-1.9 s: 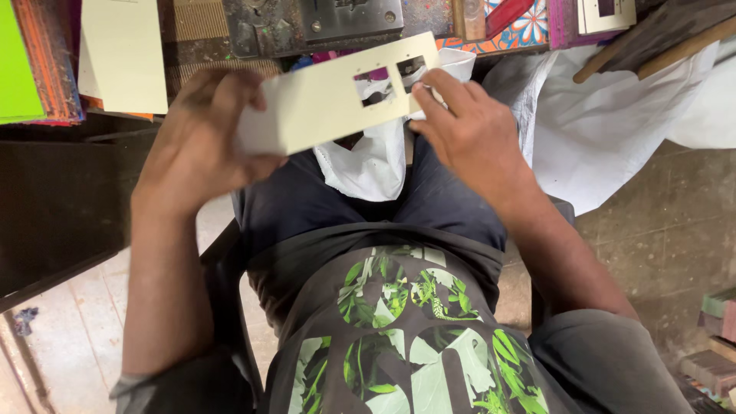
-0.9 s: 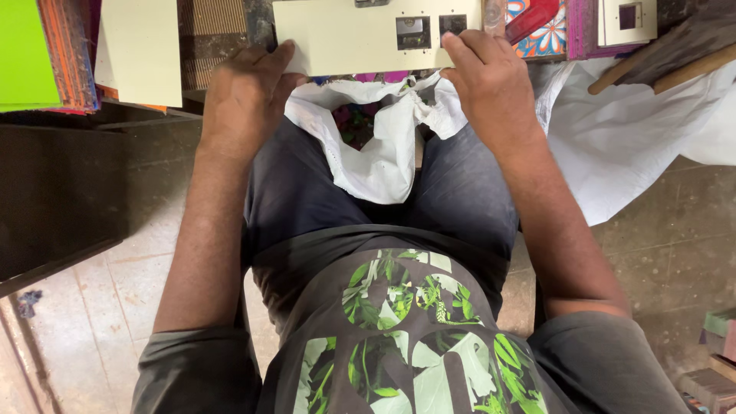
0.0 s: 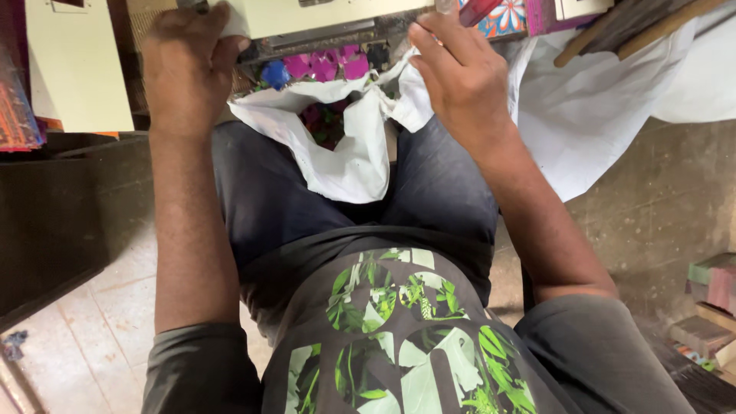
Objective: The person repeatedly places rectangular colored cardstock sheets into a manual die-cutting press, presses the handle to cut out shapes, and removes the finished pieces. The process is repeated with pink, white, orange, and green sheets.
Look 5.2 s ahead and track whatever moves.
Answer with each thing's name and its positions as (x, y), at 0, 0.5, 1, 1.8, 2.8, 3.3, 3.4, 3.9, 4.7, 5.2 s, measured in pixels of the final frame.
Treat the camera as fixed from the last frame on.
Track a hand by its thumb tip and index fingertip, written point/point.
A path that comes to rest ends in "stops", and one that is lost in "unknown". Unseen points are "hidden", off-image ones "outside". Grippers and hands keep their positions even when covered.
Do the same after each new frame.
cream sheet with square cutouts: (328, 14) (309, 15) (307, 22) (303, 24) (565, 78) (547, 11) (551, 11) (577, 5) stops
cream sheet with square cutouts: (81, 62) (81, 62) (81, 62) (81, 62) (77, 51) (74, 50) (74, 55) (213, 157) (324, 75) (305, 46)
left hand: (238, 52)/(223, 18) (235, 49)/(215, 17) (236, 49)/(222, 18) (236, 48)/(222, 14) (149, 126)/(66, 99) (130, 130)/(47, 103) (131, 138)/(46, 114) (193, 248)/(129, 191) (270, 122)/(247, 73) (233, 80)/(228, 53)
right hand: (414, 63)/(416, 31) (397, 18)/(405, 7) (392, 21)/(402, 12) (389, 24)/(394, 7) (582, 166)/(591, 150) (568, 2)/(571, 6) unknown

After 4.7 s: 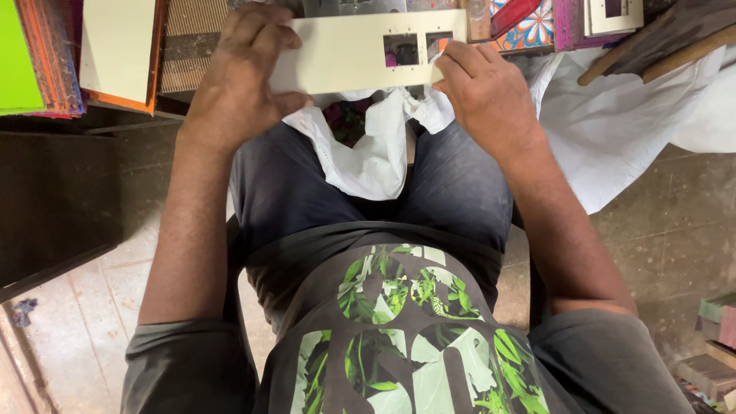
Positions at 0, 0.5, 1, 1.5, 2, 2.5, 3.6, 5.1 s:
cream sheet with square cutouts: (370, 52) (354, 23) (352, 6) (354, 9) (356, 10) (354, 10) (366, 13) (616, 17)
cream sheet with square cutouts: (118, 48) (118, 48) (118, 48) (118, 48) (118, 48) (118, 48) (118, 48) (164, 51)
left hand: (307, 99)/(293, 47) (276, 55)/(276, 28) (279, 28)/(273, 1) (279, 24)/outside (282, 27)/outside (281, 26)/(279, 2) (295, 27)/(296, 4) (164, 134)/(96, 110)
right hand: (438, 90)/(442, 61) (447, 45)/(444, 23) (442, 16)/outside (440, 17)/outside (444, 14)/(442, 1) (437, 17)/(444, 3) (465, 21)/(458, 5) (602, 6)/(619, 7)

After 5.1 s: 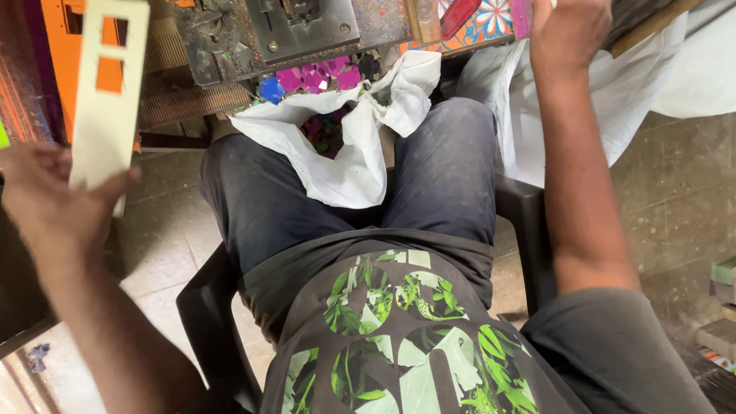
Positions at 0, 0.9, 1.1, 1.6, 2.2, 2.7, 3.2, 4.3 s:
cream sheet with square cutouts: (109, 98) (322, 73) (313, 68) (312, 58) (301, 33) (300, 33) (314, 31) (297, 40)
left hand: (132, 173)/(60, 159) (266, 120)/(242, 85) (258, 125)/(230, 85) (247, 106)/(234, 86) (238, 57)/(227, 33) (236, 56)/(227, 28) (238, 54)/(229, 34) (236, 54)/(232, 34)
right hand: outside (392, 100)/(387, 75) (393, 95)/(391, 69) (396, 80)/(389, 55) (390, 27)/(380, 4) (386, 26)/(381, 9) (358, 76)/(358, 63) (401, 23)/(387, 24)

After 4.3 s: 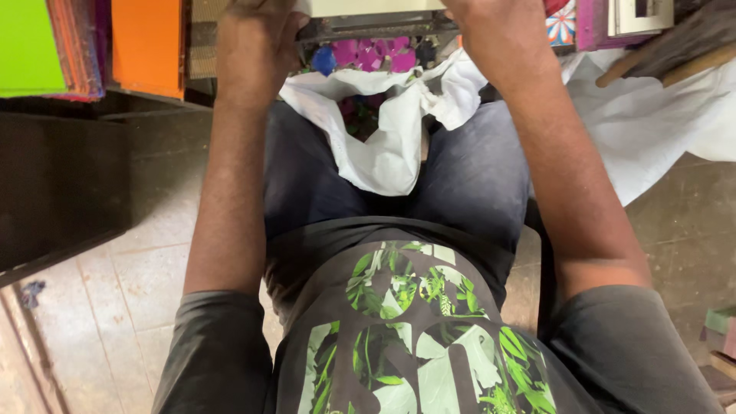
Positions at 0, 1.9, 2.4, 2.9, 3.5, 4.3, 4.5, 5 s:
cream sheet with square cutouts: (374, 7) (679, 16) (662, 12) (640, 8) (659, 14) stops
orange sheet with square cutouts: (147, 46) (168, 15) (219, 125) (346, 125) (402, 32) (392, 0) outside outside
left hand: (302, 14)/outside (179, 95)/(116, 75) (186, 196)/(137, 154) (285, 181)/(257, 120) (330, 67)/(319, 22) (319, 15)/outside (315, 22)/outside (313, 18)/(319, 0)
right hand: (476, 7)/(461, 6) outside unknown

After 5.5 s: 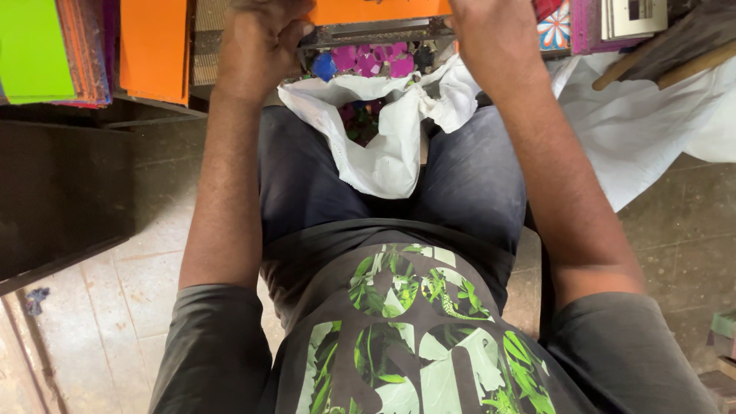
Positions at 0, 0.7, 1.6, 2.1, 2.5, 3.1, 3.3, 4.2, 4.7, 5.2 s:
orange sheet with square cutouts: (379, 10) (379, 12) (537, 115) (625, 29) (628, 25) (632, 17) (650, 13) stops
orange sheet with square cutouts: (154, 49) (154, 49) (169, 18) (152, 9) (173, 39) (317, 130) (413, 107) (403, 32) (382, 4) (398, 3)
left hand: (307, 27)/(305, 4) (311, 25)/(305, 1) (181, 74)/(128, 49) (166, 81)/(118, 65) (167, 126)/(107, 110) (254, 201)/(216, 146) (304, 161)/(286, 100) (301, 68)/(294, 44) (298, 25)/(296, 12) (298, 25)/(296, 15)
right hand: (454, 24)/(464, 11) (462, 19)/(471, 6) (574, 179)/(583, 157) (607, 53)/(615, 56) unknown

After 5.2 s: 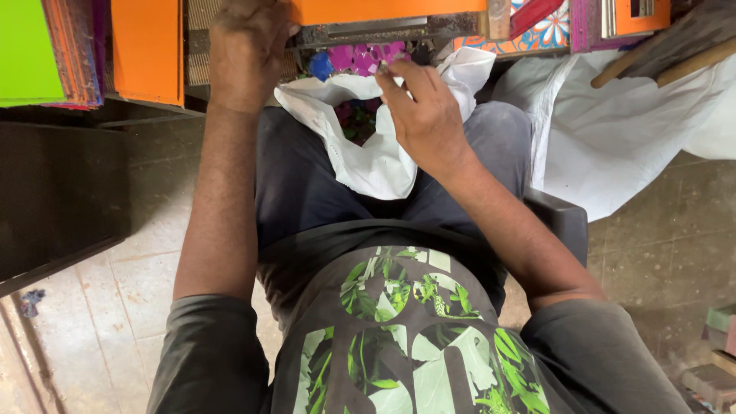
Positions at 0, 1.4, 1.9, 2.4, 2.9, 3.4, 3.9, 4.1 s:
orange sheet with square cutouts: (385, 10) (365, 18) (363, 17) (401, 86) (622, 47) (633, 40) (647, 30) (654, 26)
orange sheet with square cutouts: (147, 51) (147, 51) (147, 51) (147, 51) (142, 17) (162, 58) (239, 144) (358, 145)
left hand: (289, 25)/(287, 15) (285, 25)/(284, 9) (283, 28)/(280, 15) (268, 95)/(262, 75) (166, 83)/(114, 76) (165, 141)/(122, 138) (189, 220)/(142, 156) (269, 184)/(246, 106)
right hand: (385, 98)/(379, 74) (461, 15)/(463, 7) (459, 14)/(457, 1) (489, 111)/(484, 97) (608, 105)/(620, 106) unknown

